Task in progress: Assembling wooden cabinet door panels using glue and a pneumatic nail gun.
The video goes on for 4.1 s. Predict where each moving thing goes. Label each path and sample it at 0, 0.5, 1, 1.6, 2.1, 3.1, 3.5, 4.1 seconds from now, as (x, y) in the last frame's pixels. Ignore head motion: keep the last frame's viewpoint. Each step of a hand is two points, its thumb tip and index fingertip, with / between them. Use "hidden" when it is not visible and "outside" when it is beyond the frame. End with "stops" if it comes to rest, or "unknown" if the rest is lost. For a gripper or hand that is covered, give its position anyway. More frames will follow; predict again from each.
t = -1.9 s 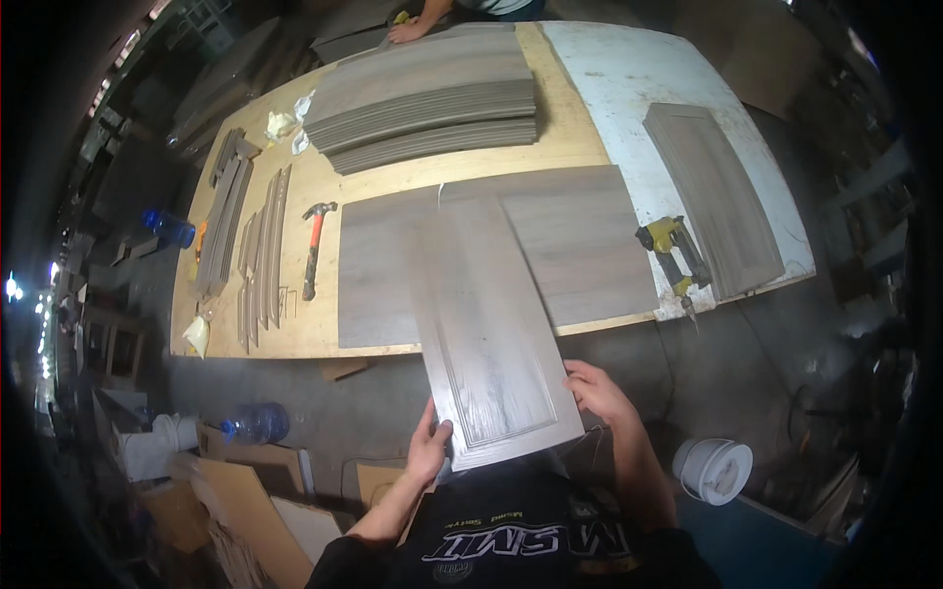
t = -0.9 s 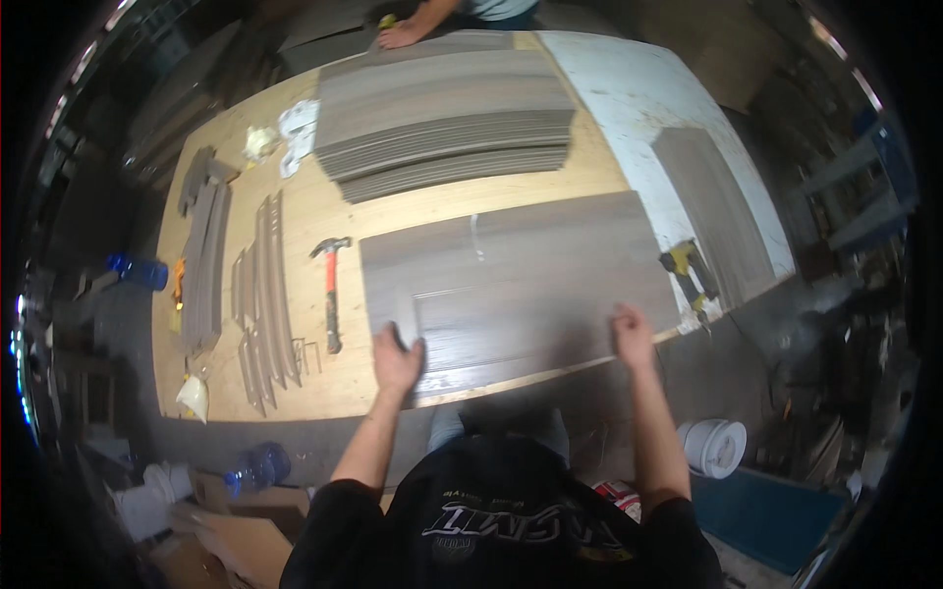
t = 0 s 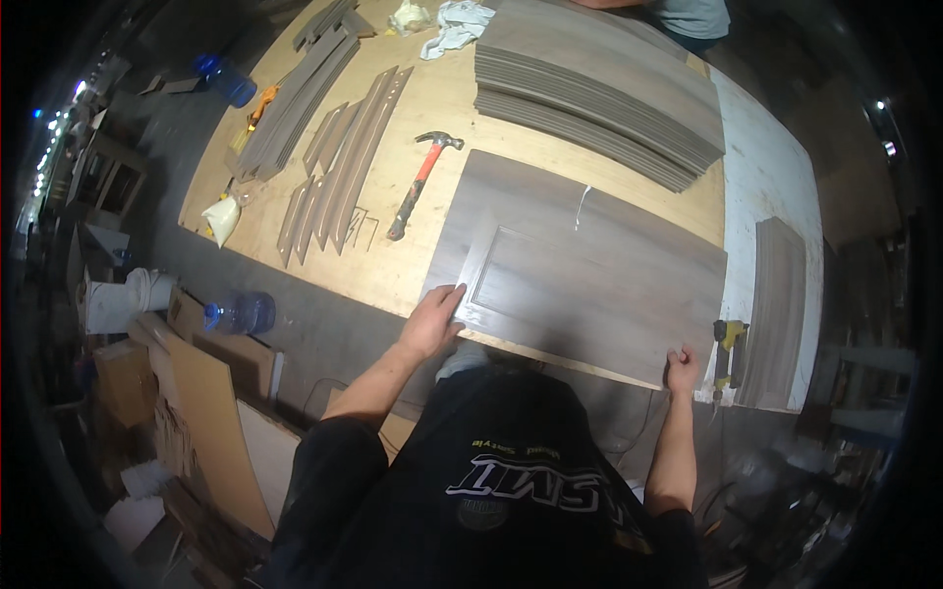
short mitered trim strip: (292, 222) (292, 222) (292, 222) (311, 213) (548, 344) (675, 312) (673, 312) (668, 335)
left hand: (459, 328)/(462, 286) (459, 318)/(465, 288) (295, 265)/(276, 243) (305, 255)/(306, 253) (513, 325)/(519, 348) (665, 286)/(663, 279) (663, 286)/(662, 279) (673, 284)/(667, 273)
right hand: (668, 350)/(681, 346) (671, 354)/(682, 350) (682, 370)/(698, 362) (608, 323)/(621, 299) (551, 360)/(561, 332) (657, 330)/(676, 325) (662, 328)/(676, 325) (658, 392)/(648, 398)

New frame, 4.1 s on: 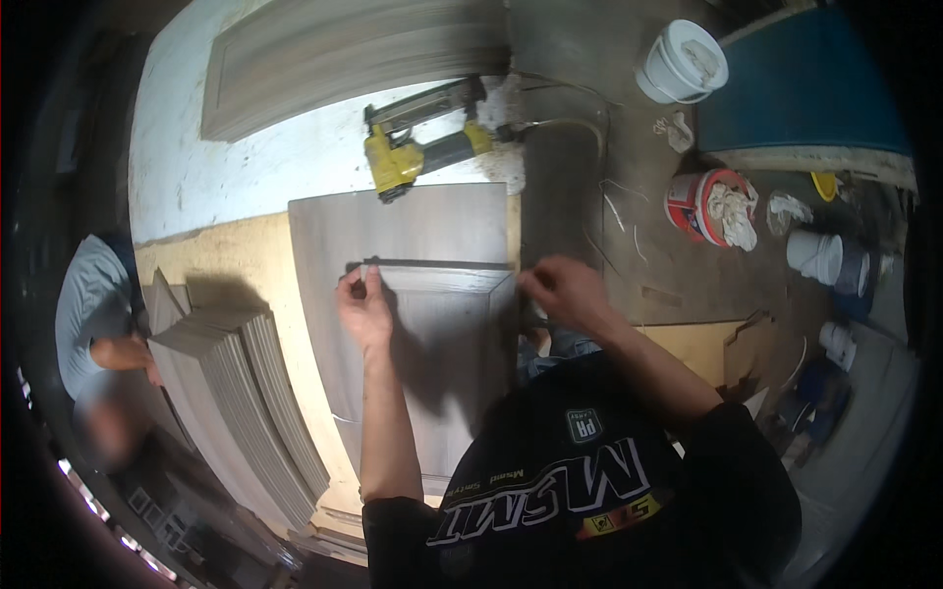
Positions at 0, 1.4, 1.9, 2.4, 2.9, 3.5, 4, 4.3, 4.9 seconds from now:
grey wood-grain framed door panel: (442, 371) (442, 371) (442, 371) (442, 371) (442, 371) (442, 371) (442, 371) (437, 390) (442, 411)
short mitered trim strip: (439, 277) (446, 281) (443, 281) (453, 276) (446, 278) (442, 280) (451, 278) (502, 320) (523, 343)
yellow pneumatic nail gun: (421, 143) (421, 143) (418, 130) (622, 237) (575, 310) (571, 302) (605, 314) (626, 308) (606, 284)
left hand: (372, 269)/(364, 273) (510, 301)/(485, 265) (506, 298)/(485, 266) (512, 295)/(494, 268) (488, 304)/(482, 271) (487, 309)/(479, 272) (499, 303)/(487, 270) (552, 363)/(549, 336) (498, 316)/(463, 312)
right hand: (524, 276)/(535, 273) (516, 299)/(528, 306) (402, 168)/(376, 149) (619, 277)/(613, 183) (579, 339)/(552, 290) (574, 336)/(551, 287) (611, 343)/(591, 289) (630, 333)/(615, 285) (624, 310)/(591, 276)

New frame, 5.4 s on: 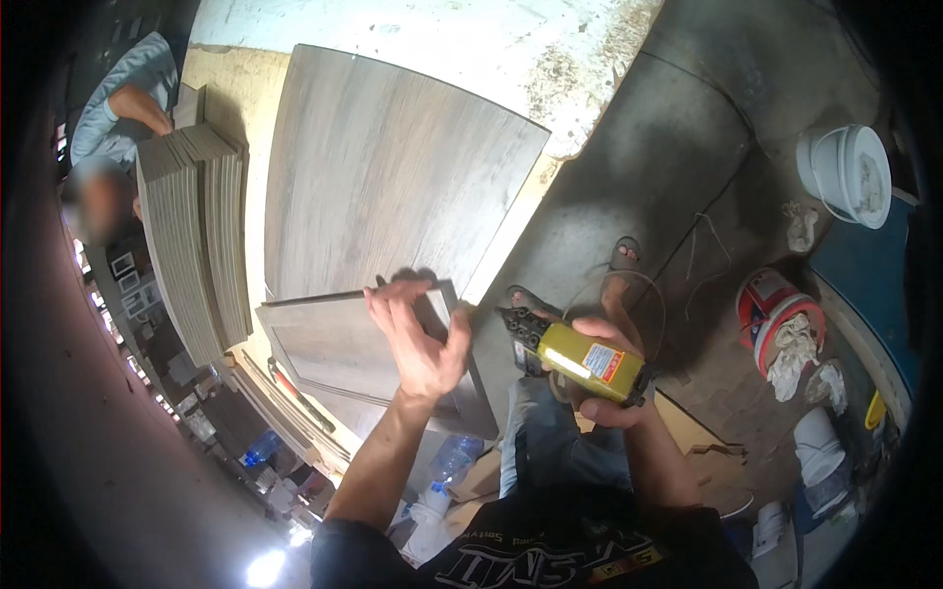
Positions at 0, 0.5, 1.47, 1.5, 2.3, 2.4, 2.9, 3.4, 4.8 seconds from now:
grey wood-grain framed door panel: (368, 353) (369, 363) (360, 359) (361, 360) (366, 342) (362, 341) (362, 307) (393, 305) (366, 331)
short mitered trim strip: (466, 358) (470, 374) (466, 377) (467, 379) (488, 357) (487, 352) (481, 242) (457, 209) (390, 246)
yellow pneumatic nail gun: (582, 361) (546, 346) (594, 351) (600, 353) (394, 40) stops
left hand: (463, 314)/(427, 283) (469, 337)/(435, 302) (469, 329)/(437, 298) (467, 327)/(436, 298) (466, 412)/(436, 386) (474, 410)/(449, 382) (432, 335)/(413, 312) (324, 350)/(322, 350) (375, 411)/(354, 403)
right hand: (584, 411)/(573, 326) (554, 396)/(529, 318) (587, 399)/(577, 309) (597, 400)/(588, 306) (465, 242)/(437, 186) (485, 291)/(463, 228) (507, 202)/(496, 152) (480, 202)/(471, 156) (547, 256)/(500, 240)

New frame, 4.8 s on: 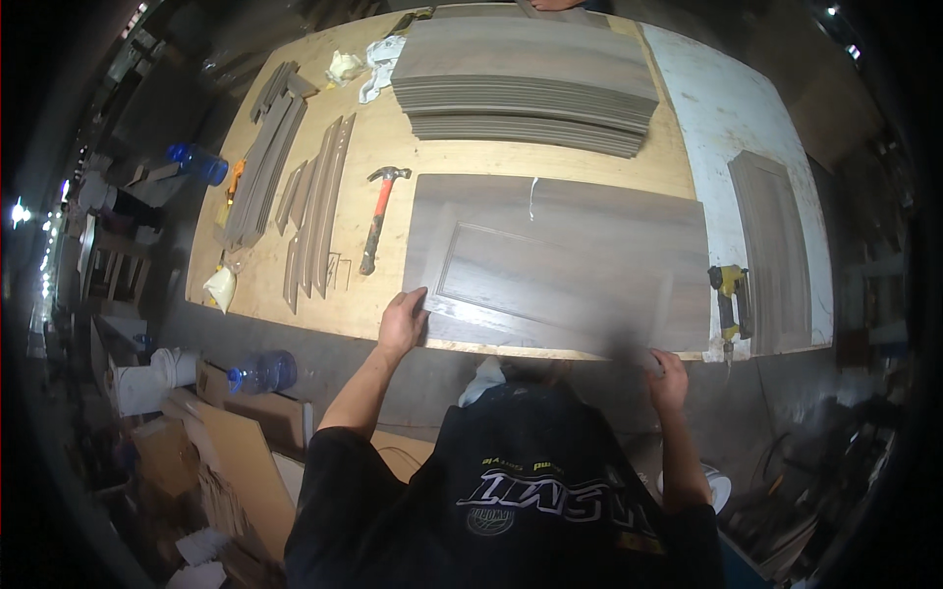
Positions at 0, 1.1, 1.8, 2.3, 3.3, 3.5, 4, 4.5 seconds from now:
grey wood-grain framed door panel: (548, 292) (564, 258) (553, 289) (550, 305) (555, 295) (556, 293) (555, 295) (551, 306)
short mitered trim strip: (660, 312) (717, 279) hidden hidden hidden hidden hidden hidden
left hand: (424, 313)/(423, 290) (402, 212)/(400, 209) (447, 243)/(427, 229) (430, 333)/(430, 299) (434, 326)/(433, 298) (435, 335)/(432, 307) stops
right hand: (651, 371)/(655, 351) (713, 284)/(723, 268) (664, 273)/(674, 261) (654, 356)/(662, 332) (666, 352)/(669, 329) stops

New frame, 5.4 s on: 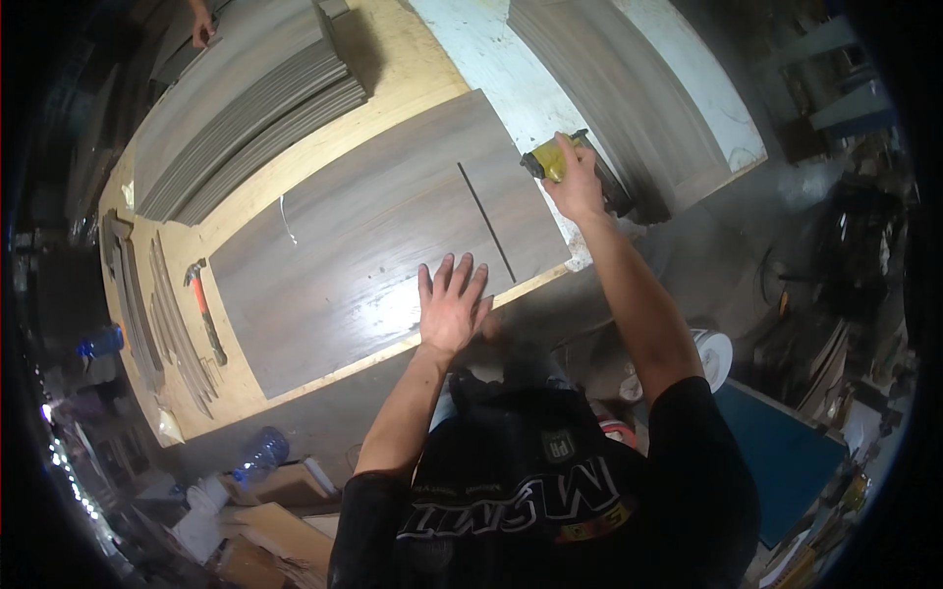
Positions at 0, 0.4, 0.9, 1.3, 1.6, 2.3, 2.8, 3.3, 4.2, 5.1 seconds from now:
yellow pneumatic nail gun: (572, 168) (593, 244) (542, 276) (547, 282) (536, 287) (558, 312) (388, 363) (287, 381) (280, 384) (276, 378)
right hand: (549, 182)/(559, 138) (590, 258)/(577, 207) (538, 298)/(527, 259) (537, 308)/(529, 267) (529, 311)/(523, 270) (552, 342)/(544, 288) (392, 392)/(374, 346) (296, 403)/(283, 371) (290, 402)/(271, 372) (283, 401)/(271, 364)

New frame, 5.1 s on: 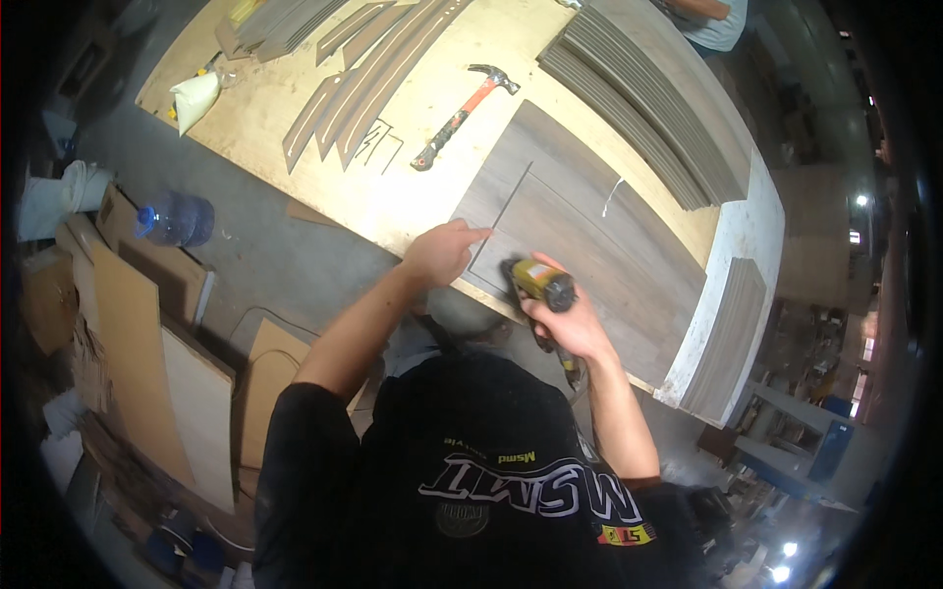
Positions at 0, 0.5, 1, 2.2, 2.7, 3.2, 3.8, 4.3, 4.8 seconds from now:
yellow pneumatic nail gun: (541, 286) (647, 358) (640, 290) (569, 191) (580, 186) (582, 191) (653, 256) (663, 374) (696, 324)
left hand: (466, 257)/(491, 245) (471, 253)/(459, 258) (515, 184)/(503, 184) (528, 196)/(518, 195) (525, 199)/(515, 198) (523, 200)/(514, 199) (517, 202)/(511, 191) (618, 253)/(616, 247) (642, 273)/(637, 269)
right hand: (527, 309)/(529, 260) (633, 365)/(651, 336) (633, 297)/(644, 257) (562, 199)/(559, 172) (575, 189)/(572, 167) (576, 194)/(575, 175) (639, 262)/(653, 234) (655, 373)/(668, 358) (691, 327)/(695, 308)

